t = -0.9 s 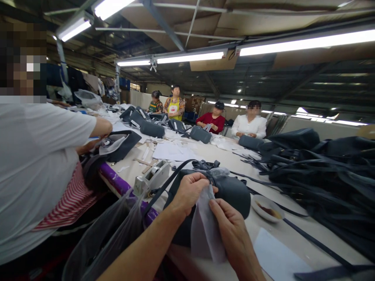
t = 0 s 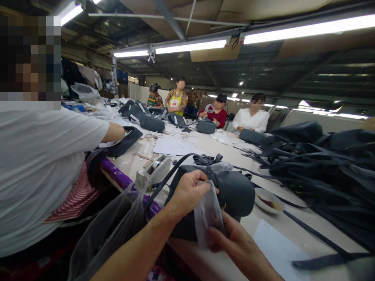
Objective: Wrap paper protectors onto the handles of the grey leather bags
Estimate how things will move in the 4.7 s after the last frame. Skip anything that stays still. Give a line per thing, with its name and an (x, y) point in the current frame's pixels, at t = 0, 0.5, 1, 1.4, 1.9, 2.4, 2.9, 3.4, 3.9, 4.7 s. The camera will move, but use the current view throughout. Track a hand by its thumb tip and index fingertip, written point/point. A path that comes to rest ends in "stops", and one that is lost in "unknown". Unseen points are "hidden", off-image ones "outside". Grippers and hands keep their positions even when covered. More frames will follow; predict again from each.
grey leather flap bag: (220, 200) (215, 209) (213, 207) (213, 206) (214, 205) (215, 206) (214, 205) (213, 204) (214, 202) (211, 199)
white paper protector: (208, 214) (206, 215) (201, 207) (197, 206) (195, 205) (191, 208) (196, 214) (202, 207) (203, 208) (206, 198)
left hand: (214, 186)/(210, 185) (210, 184)/(208, 181) (204, 194)/(197, 183) (199, 192)/(199, 185) (200, 189)/(197, 191) (192, 193)/(202, 192) (206, 194)/(212, 203) (207, 191)/(202, 201) (209, 197)/(205, 198) (207, 193)/(205, 201)
right hand: (210, 226)/(206, 221) (210, 178)/(208, 185) (205, 175)/(210, 187) (204, 172)/(211, 185) (204, 178)/(211, 184) (203, 178)/(210, 185) (203, 184)/(211, 188) (212, 183)/(210, 190) (220, 194)/(214, 200) (212, 197)/(212, 198)

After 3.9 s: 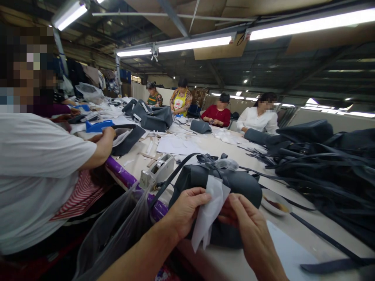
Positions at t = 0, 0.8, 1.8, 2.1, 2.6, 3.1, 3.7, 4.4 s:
grey leather flap bag: (220, 203) (217, 200) (214, 199) (215, 199) (218, 203) (221, 203) (222, 201) (225, 205)
white paper protector: (209, 209) (212, 199) (202, 206) (203, 208) (209, 218) (212, 215) (214, 212) (214, 211)
left hand: (216, 198)/(211, 199) (213, 194)/(210, 202) (209, 189)/(201, 196) (214, 192)/(204, 186) (209, 194)/(216, 191) (211, 188)/(215, 193) (222, 183)/(218, 189) (222, 185)/(219, 192)
right hand: (227, 195)/(220, 201) (218, 198)/(218, 199) (208, 185)/(210, 183) (213, 186)/(214, 182) (212, 186)/(212, 183) (214, 189)/(210, 183) (222, 215)/(219, 218) (208, 217)/(202, 230)

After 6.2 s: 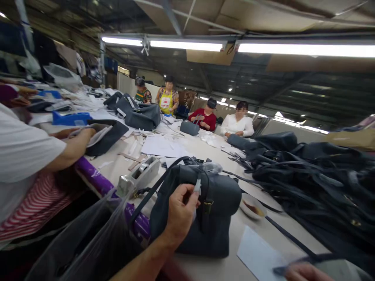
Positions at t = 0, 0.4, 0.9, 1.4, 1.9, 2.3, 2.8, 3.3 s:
grey leather flap bag: (199, 211) (194, 218) (196, 218) (195, 219) (197, 218) (198, 218) (204, 214) (207, 216)
white paper protector: (196, 195) (193, 201) (187, 224) (191, 206) (188, 227) (188, 229) (191, 228) (198, 232)
left hand: (200, 192)/(199, 194) (195, 199)/(192, 193) (197, 196)/(199, 195) (192, 200)/(184, 196) (199, 205)/(184, 200) (200, 211)/(196, 205) (202, 211)/(197, 204) (209, 213)/(210, 215)

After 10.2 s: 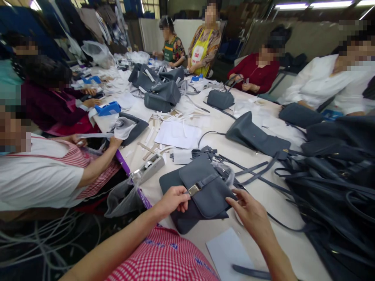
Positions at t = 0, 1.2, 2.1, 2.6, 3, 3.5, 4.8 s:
grey leather flap bag: (196, 193) (194, 201) (198, 204) (196, 204) (197, 205) (190, 200) (194, 193)
left hand: (191, 197)/(187, 200) (181, 213)/(185, 211) (183, 194)/(187, 199) (188, 208)/(189, 203) (185, 187)/(181, 193) (169, 207)/(171, 211) (188, 183)/(192, 189)
right hand: (229, 199)/(232, 197) (199, 212)/(193, 209) (200, 214)/(195, 214) (197, 217)/(190, 215) (199, 217)/(191, 218) (190, 218)/(175, 224) (186, 199)/(192, 199)

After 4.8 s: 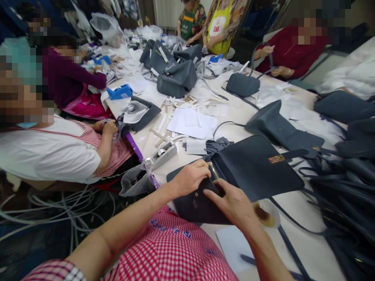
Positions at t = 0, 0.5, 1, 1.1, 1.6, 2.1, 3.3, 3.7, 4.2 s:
grey leather flap bag: (214, 186) (204, 188) (206, 189) (206, 189) (207, 189) (208, 189) (207, 188) (208, 187) (226, 191)
left hand: (207, 175)/(211, 181) (195, 192)/(196, 193) (200, 194)/(197, 198) (199, 194)/(196, 198) (194, 194)/(195, 197) (198, 194)/(197, 197) (185, 207)/(179, 207) (194, 195)/(188, 201) (235, 215)/(246, 202)
right hand: (205, 191)/(210, 191) (206, 187)/(201, 187) (203, 191)/(197, 190) (203, 191)/(198, 191) (206, 191)/(200, 190) (207, 191)/(202, 192) (212, 187)/(209, 188) (208, 189)/(204, 189) (247, 210)/(234, 200)

